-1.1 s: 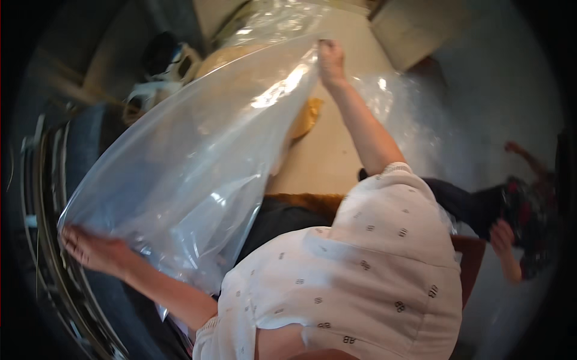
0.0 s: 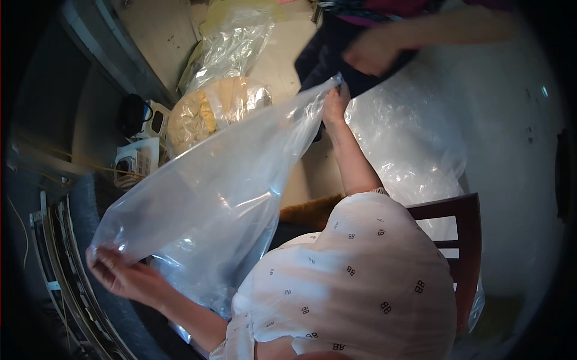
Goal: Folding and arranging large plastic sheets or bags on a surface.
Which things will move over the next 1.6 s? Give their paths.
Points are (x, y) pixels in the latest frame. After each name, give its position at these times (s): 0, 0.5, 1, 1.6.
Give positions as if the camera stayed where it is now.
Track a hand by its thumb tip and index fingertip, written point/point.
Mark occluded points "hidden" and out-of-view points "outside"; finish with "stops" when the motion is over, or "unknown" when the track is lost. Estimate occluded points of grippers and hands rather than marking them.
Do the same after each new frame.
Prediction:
large clear plastic bag: (221, 193) (274, 159) (281, 158) (172, 213)
left hand: (99, 255)/(91, 244) (216, 150)/(214, 144) (233, 154)/(232, 146) (91, 300)/(87, 298)
right hand: (326, 80)/(324, 79) (386, 55)/(385, 58) (383, 53)/(384, 54) (286, 61)/(282, 57)

